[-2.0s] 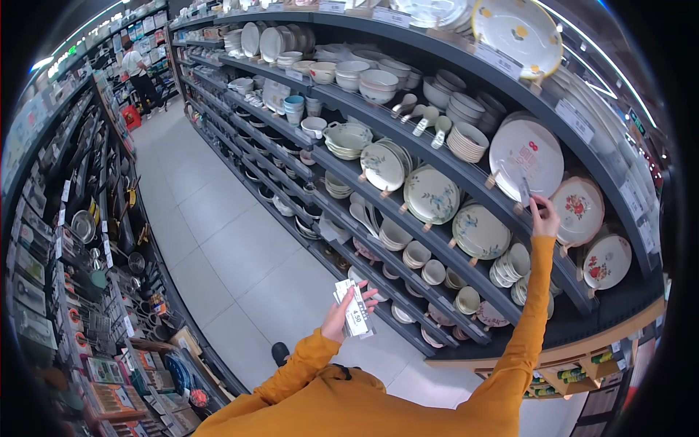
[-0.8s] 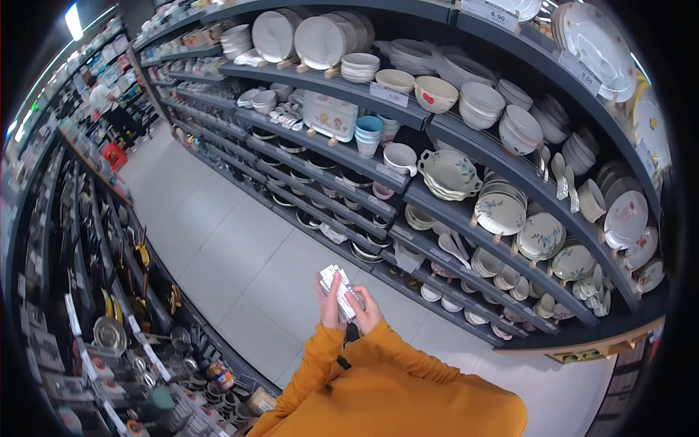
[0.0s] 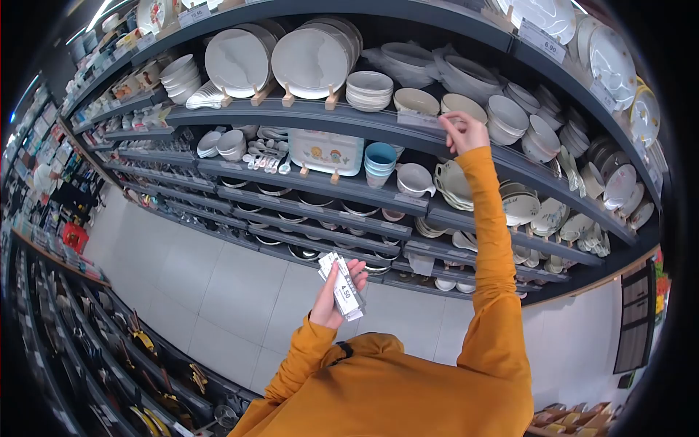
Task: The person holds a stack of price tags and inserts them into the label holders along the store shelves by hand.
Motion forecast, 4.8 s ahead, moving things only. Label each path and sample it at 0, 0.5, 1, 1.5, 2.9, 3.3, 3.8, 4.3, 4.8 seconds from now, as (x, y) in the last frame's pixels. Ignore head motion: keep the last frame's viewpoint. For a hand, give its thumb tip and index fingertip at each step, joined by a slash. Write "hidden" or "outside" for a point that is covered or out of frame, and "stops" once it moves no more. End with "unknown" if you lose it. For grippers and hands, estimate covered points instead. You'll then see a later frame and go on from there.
stack of white price tags: (343, 286) (324, 268) (344, 263) (358, 266) (170, 304) (165, 284) (163, 259) (155, 262) (136, 249)
price tag with red marking: (419, 121) (337, 252) hidden hidden hidden hidden hidden hidden hidden
white price tag: hidden hidden hidden hidden (224, 166) (224, 166) (224, 166) (222, 163) (139, 239)
left hand: (332, 264)/(355, 262) (316, 245)/(339, 246) (333, 247)/(351, 244) (349, 249)/(363, 248) (154, 293)/(165, 288) (151, 276)/(159, 275) (158, 251)/(162, 244) (154, 251)/(165, 246) (134, 239)/(142, 238)
right hand: (442, 120)/(442, 121) (352, 266)/(352, 266) (422, 204)/(427, 197) (424, 221)/(425, 221) (179, 302)/(181, 300) (167, 286)/(173, 278) (177, 235)/(180, 241) (225, 162)/(228, 160) (137, 238)/(140, 239)

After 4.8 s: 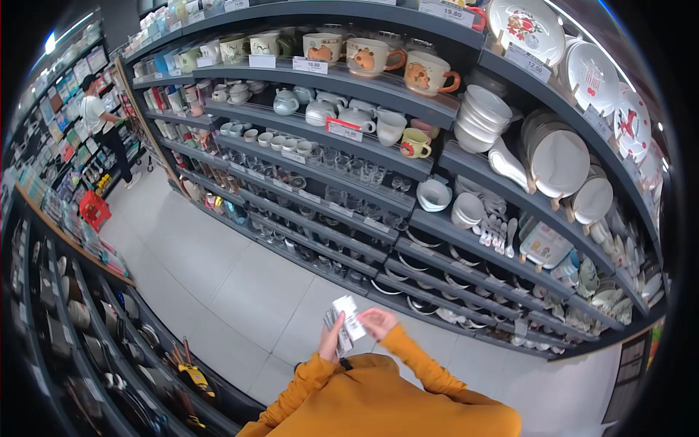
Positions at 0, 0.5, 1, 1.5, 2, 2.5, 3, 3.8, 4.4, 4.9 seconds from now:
stack of white price tags: (339, 330) (266, 337) (269, 323) (248, 256) (205, 230) (164, 229) (173, 216) (193, 199) (206, 191) (210, 192)
white price tag: (293, 156) (293, 156) (293, 156) (291, 156) (228, 215) hidden hidden hidden hidden hidden
left hand: (342, 316)/(344, 311) (273, 324)/(275, 315) (275, 312)/(289, 313) (248, 243)/(260, 242) (199, 218)/(215, 216) (160, 217)/(173, 215) (172, 205)/(179, 203) (192, 188)/(200, 188) (209, 180)/(217, 182) (215, 181)/(225, 186)
right hand: (359, 319)/(360, 319) (306, 260)/(311, 258) (303, 200)/(309, 195) (299, 155)/(301, 153) (230, 221)/(231, 219) (167, 235)/(173, 233) (181, 216)/(179, 220) (231, 97)/(235, 97) (260, 86)/(264, 81) (313, 60)/(322, 59)

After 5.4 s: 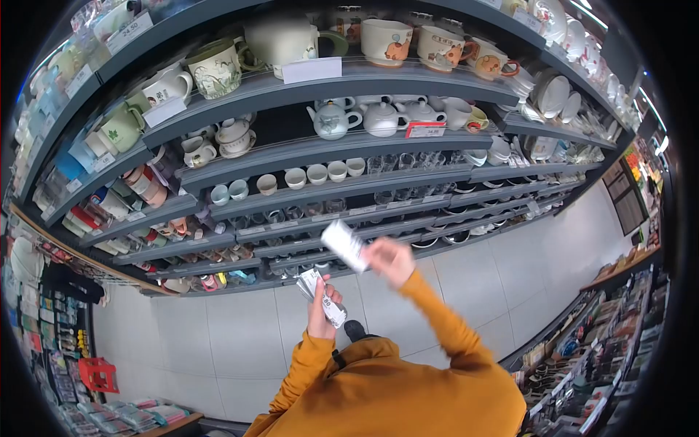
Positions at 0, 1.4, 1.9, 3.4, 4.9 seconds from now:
stack of white price tags: (323, 299) (173, 370) (140, 324) (126, 292) (85, 280)
white 2.50 price tag: (74, 185) (74, 185) (74, 185) (74, 185) (86, 257)
left hand: (316, 282)/(328, 279) (166, 362)/(169, 355) (133, 312)/(139, 306) (119, 283)/(129, 281) (81, 275)/(86, 270)
right hand: (365, 256)/(366, 256) (140, 350)/(136, 339) (134, 215)/(140, 210) (91, 161)/(93, 156) (81, 261)/(84, 261)

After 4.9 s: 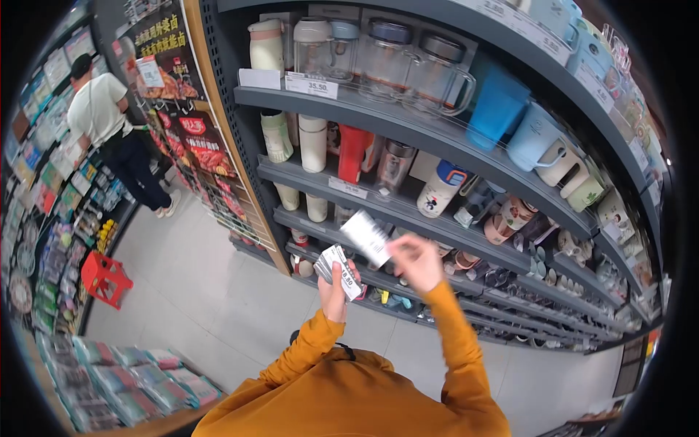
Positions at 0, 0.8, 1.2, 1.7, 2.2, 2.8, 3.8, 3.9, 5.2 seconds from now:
stack of white price tags: (340, 273) (245, 247) (251, 248) (252, 268) (261, 267) (256, 273) (397, 359) (407, 367) (412, 397)
white 2.50 price tag: (367, 238) (250, 252) (255, 249) (256, 269) hidden hidden hidden hidden hidden
white 35.98 price tag: (311, 85) (313, 67) (270, 247) hidden hidden hidden hidden hidden hidden
white price tag: (347, 188) (347, 188) (347, 188) (346, 175) (269, 276) hidden hidden hidden hidden
white price tag: hidden (280, 213) (280, 213) (280, 213) (280, 213) (305, 215) hidden hidden hidden
left hand: (335, 261)/(344, 255) (245, 231)/(265, 233) (250, 231)/(270, 233) (254, 253)/(267, 255) (266, 259)/(272, 258) (258, 261)/(267, 264) (406, 352)/(407, 350) (416, 361)/(417, 359) (417, 391)/(415, 388)
right hand: (388, 252)/(388, 253) (325, 81)/(332, 80) (286, 241)/(287, 240) (352, 181)/(358, 181) (270, 273)/(275, 282) (318, 226)/(321, 227) (461, 279)/(465, 272) (460, 280)/(462, 276) (418, 408)/(424, 398)

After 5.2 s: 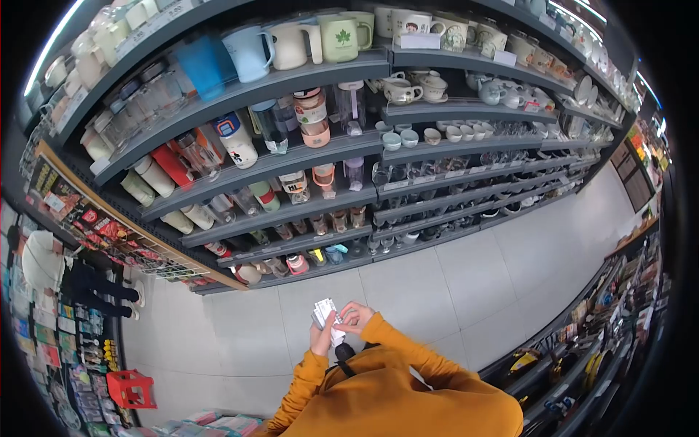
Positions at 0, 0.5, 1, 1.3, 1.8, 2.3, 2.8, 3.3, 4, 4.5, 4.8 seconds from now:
stack of white price tags: (329, 321) (436, 344) (482, 355) (491, 349) (491, 350) (497, 338) (502, 329) (498, 329) (526, 277) (553, 262) (552, 260)
left hand: (331, 314)/(333, 312) (440, 342)/(442, 339) (477, 357)/(486, 352) (495, 349)/(493, 349) (499, 346)/(494, 343) (501, 328)/(501, 332) (502, 323)/(498, 321) (499, 323)/(494, 321) (536, 274)/(532, 256) (560, 266)/(551, 245) (561, 263)/(552, 244)
right hand: (336, 330)/(343, 318) (433, 330)/(426, 319) (479, 349)/(472, 347) (488, 340)/(482, 329) (484, 340)/(479, 342) (500, 319)/(485, 321) (512, 353)/(501, 316) (505, 347)/(498, 328) (535, 276)/(530, 260) (565, 253)/(561, 231) (567, 242)/(562, 231)

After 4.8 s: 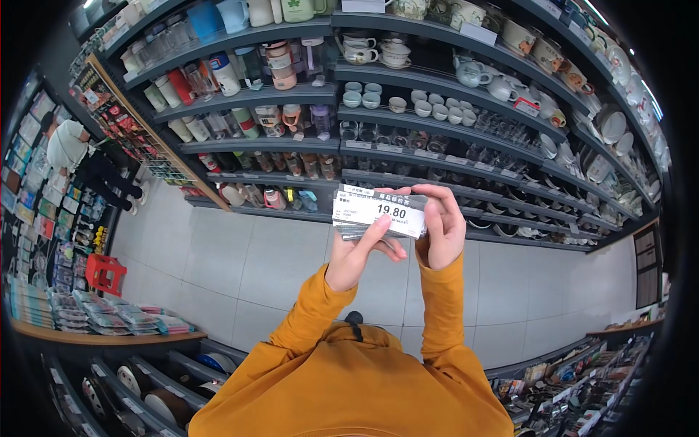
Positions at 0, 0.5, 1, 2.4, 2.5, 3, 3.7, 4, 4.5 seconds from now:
stack of white price tags: (379, 213) (383, 213) (359, 277) (369, 272) (370, 272) (373, 274) (367, 271) (376, 264) (373, 266)
left hand: (383, 217)/(388, 194) (388, 220)/(391, 198) (360, 273)/(365, 267) (368, 269)/(370, 264) (369, 271)/(370, 265) (368, 268)/(373, 268) (369, 260)/(373, 248) (365, 262)/(383, 263) (373, 269)/(370, 260)
right hand: (422, 205)/(418, 189) (408, 219)/(418, 197) (369, 283)/(369, 279) (380, 274)/(383, 265) (380, 275)/(381, 267) (384, 274)/(383, 267) (371, 274)/(369, 264) (378, 271)/(384, 263) (389, 271)/(395, 270)

